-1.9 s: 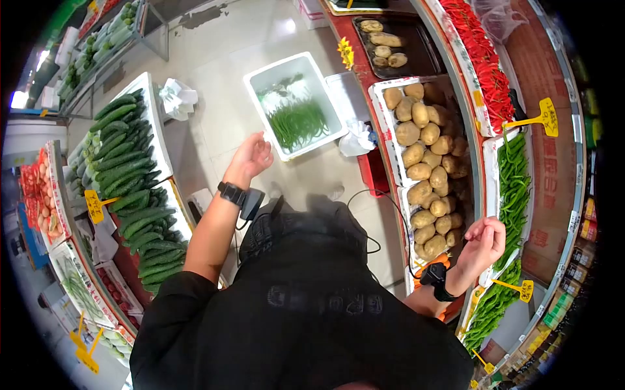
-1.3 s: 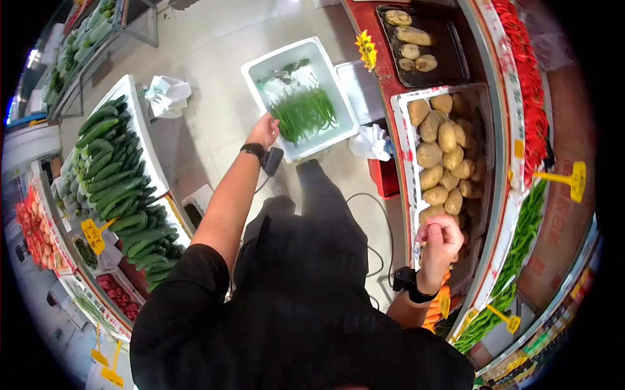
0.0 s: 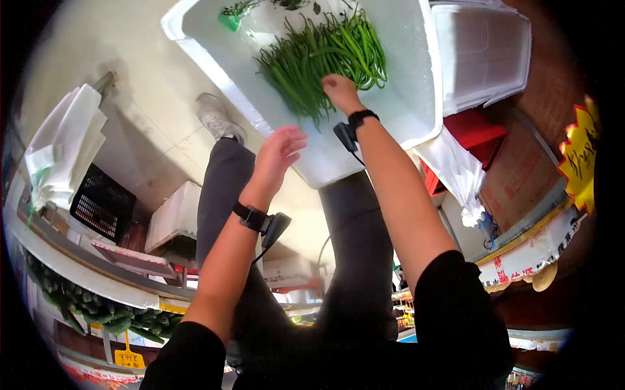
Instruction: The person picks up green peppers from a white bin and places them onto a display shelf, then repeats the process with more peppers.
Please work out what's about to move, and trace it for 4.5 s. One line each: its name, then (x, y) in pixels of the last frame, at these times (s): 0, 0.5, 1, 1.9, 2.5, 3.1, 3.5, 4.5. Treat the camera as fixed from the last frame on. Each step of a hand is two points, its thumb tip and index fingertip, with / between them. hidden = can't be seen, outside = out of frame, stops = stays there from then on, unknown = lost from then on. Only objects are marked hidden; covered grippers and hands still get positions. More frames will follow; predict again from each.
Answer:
bunch of long green peppers: hidden hidden (323, 68) (347, 111) (299, 125) (293, 142) (289, 139) (289, 97)
left hand: (287, 133)/(298, 129) (287, 116)/(298, 114) (285, 110)/(297, 109) (294, 95)/(300, 97) (298, 100)/(305, 110) (288, 117)/(289, 112) (291, 119)/(288, 109) (309, 104)/(304, 101)
right hand: (326, 86)/(325, 79) (329, 57)/(329, 46) (315, 81)/(321, 76) (338, 88)/(335, 97) (303, 99)/(308, 104) (312, 68)/(326, 67) (323, 63)/(330, 59) (297, 134)/(296, 109)

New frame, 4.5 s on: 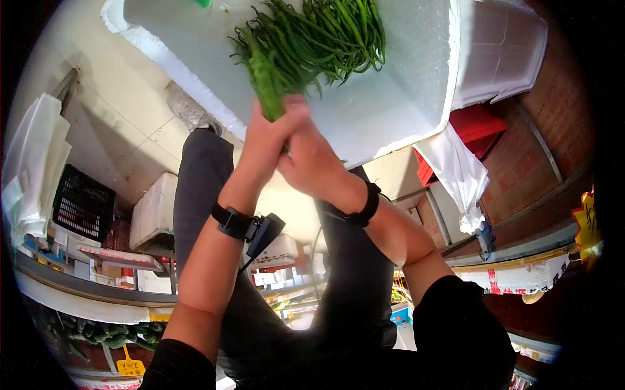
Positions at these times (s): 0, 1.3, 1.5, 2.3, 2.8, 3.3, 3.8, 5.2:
bunch of long green peppers: (270, 93) (265, 85) (278, 94) (242, 102) (187, 108) (176, 105) (194, 98) (177, 97)
left hand: (297, 104)/(289, 97) (290, 119)/(268, 89) (268, 100)/(270, 91) (245, 94)/(252, 75) (192, 99)/(200, 70) (180, 99)/(189, 70) (211, 94)/(211, 72) (178, 97)/(191, 65)
right hand: (280, 142)/(279, 109) (262, 108)/(267, 85) (293, 95)/(291, 76) (261, 155)/(269, 108) (283, 76)/(287, 59) (264, 78)/(271, 63) (275, 55)/(299, 35) (268, 79)/(286, 63)

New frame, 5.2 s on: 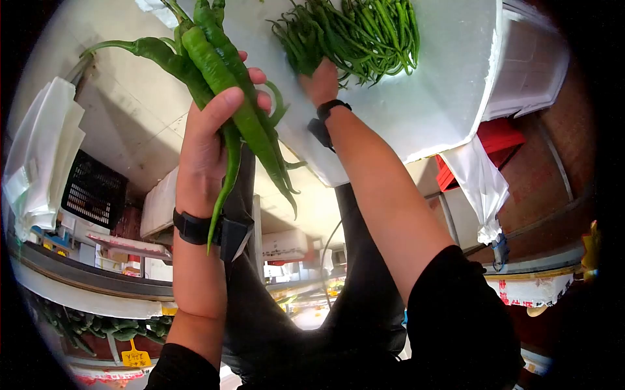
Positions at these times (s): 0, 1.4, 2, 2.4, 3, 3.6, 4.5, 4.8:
bunch of long green peppers: (227, 90) (223, 77) (226, 77) (226, 76) (228, 78) (249, 100) hidden hidden
handful of long green peppers: hidden hidden hidden hidden (324, 46) (378, 65) hidden hidden
left hand: (233, 90)/(241, 55) (232, 82)/(240, 55) (234, 78)/(243, 53) (236, 77)/(244, 54) (239, 77)/(245, 51) (272, 103)/(266, 65) unknown
right hand: (302, 75)/(321, 60) (317, 72)/(319, 59) (300, 65)/(311, 55) (301, 74)/(305, 60) (317, 62)/(330, 50) (364, 70)/(364, 65) unknown

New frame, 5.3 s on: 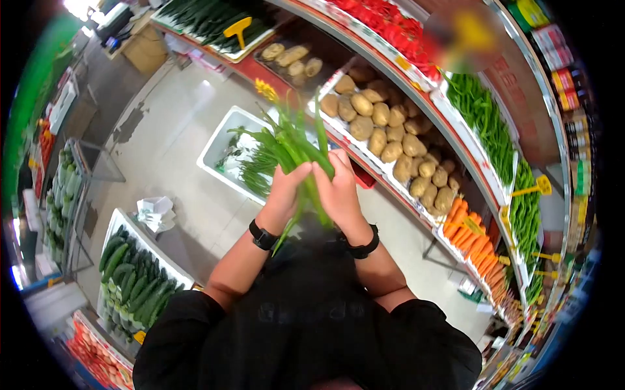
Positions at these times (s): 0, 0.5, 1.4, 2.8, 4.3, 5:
bunch of long green peppers: (291, 158) (415, 168) (471, 129) (518, 160) (513, 152) (512, 153)
handful of long green peppers: (320, 156) (457, 183) (515, 178) (530, 170) (508, 163) (509, 163)
left hand: (307, 164)/(307, 150) (425, 182)/(422, 170) (476, 130)/(469, 121) (521, 160)/(519, 161) (516, 152)/(515, 153) (515, 152)/(514, 153)
right hand: (317, 168)/(321, 150) (450, 189)/(450, 177) (518, 175)/(519, 170) (521, 171)/(521, 164) (512, 166)/(513, 164) (515, 172)/(515, 168)

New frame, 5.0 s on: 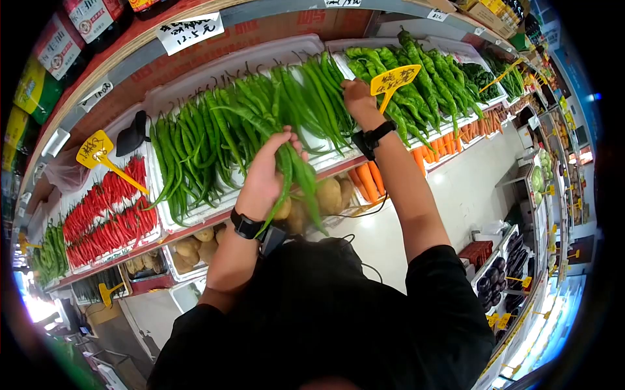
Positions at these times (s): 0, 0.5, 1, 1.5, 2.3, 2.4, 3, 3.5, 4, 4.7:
bunch of long green peppers: (283, 141) (299, 126) (281, 158) (219, 165) (210, 168) (213, 168) (258, 160) (279, 106) (281, 101) (265, 103)
left hand: (285, 133)/(290, 130) (298, 123)/(313, 119) (260, 140)/(258, 137) (187, 150)/(187, 148) (177, 154)/(177, 151) (180, 154)/(180, 150) (244, 131)/(254, 120) (274, 75)/(285, 78) (282, 84)/(271, 63) (282, 78)/(276, 75)
right hand: (349, 90)/(344, 85) (311, 148)/(317, 115) (334, 115)/(332, 93) (301, 87)/(310, 74) (326, 72)/(330, 59) (321, 82)/(325, 69) (304, 95)/(303, 94) (340, 116)/(333, 106) (380, 173)/(370, 160) (387, 177)/(379, 166)

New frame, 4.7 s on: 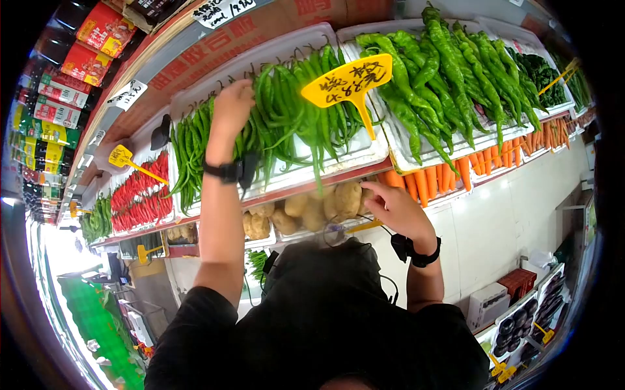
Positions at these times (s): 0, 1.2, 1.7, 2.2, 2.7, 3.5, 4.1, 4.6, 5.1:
left hand: (251, 90)/(251, 85) (223, 304)/(222, 305) outside outside outside (179, 359)/(182, 357) (230, 310)/(232, 307) (255, 288)/(256, 286) (251, 295)/(251, 293)
right hand: (370, 203)/(366, 186) (250, 281)/(245, 285) (233, 340)/(234, 337) (225, 348)/(227, 347) (184, 322)/(185, 324) (156, 366)/(155, 372) (232, 295)/(234, 295) (260, 274)/(256, 270) (258, 273)/(258, 269)

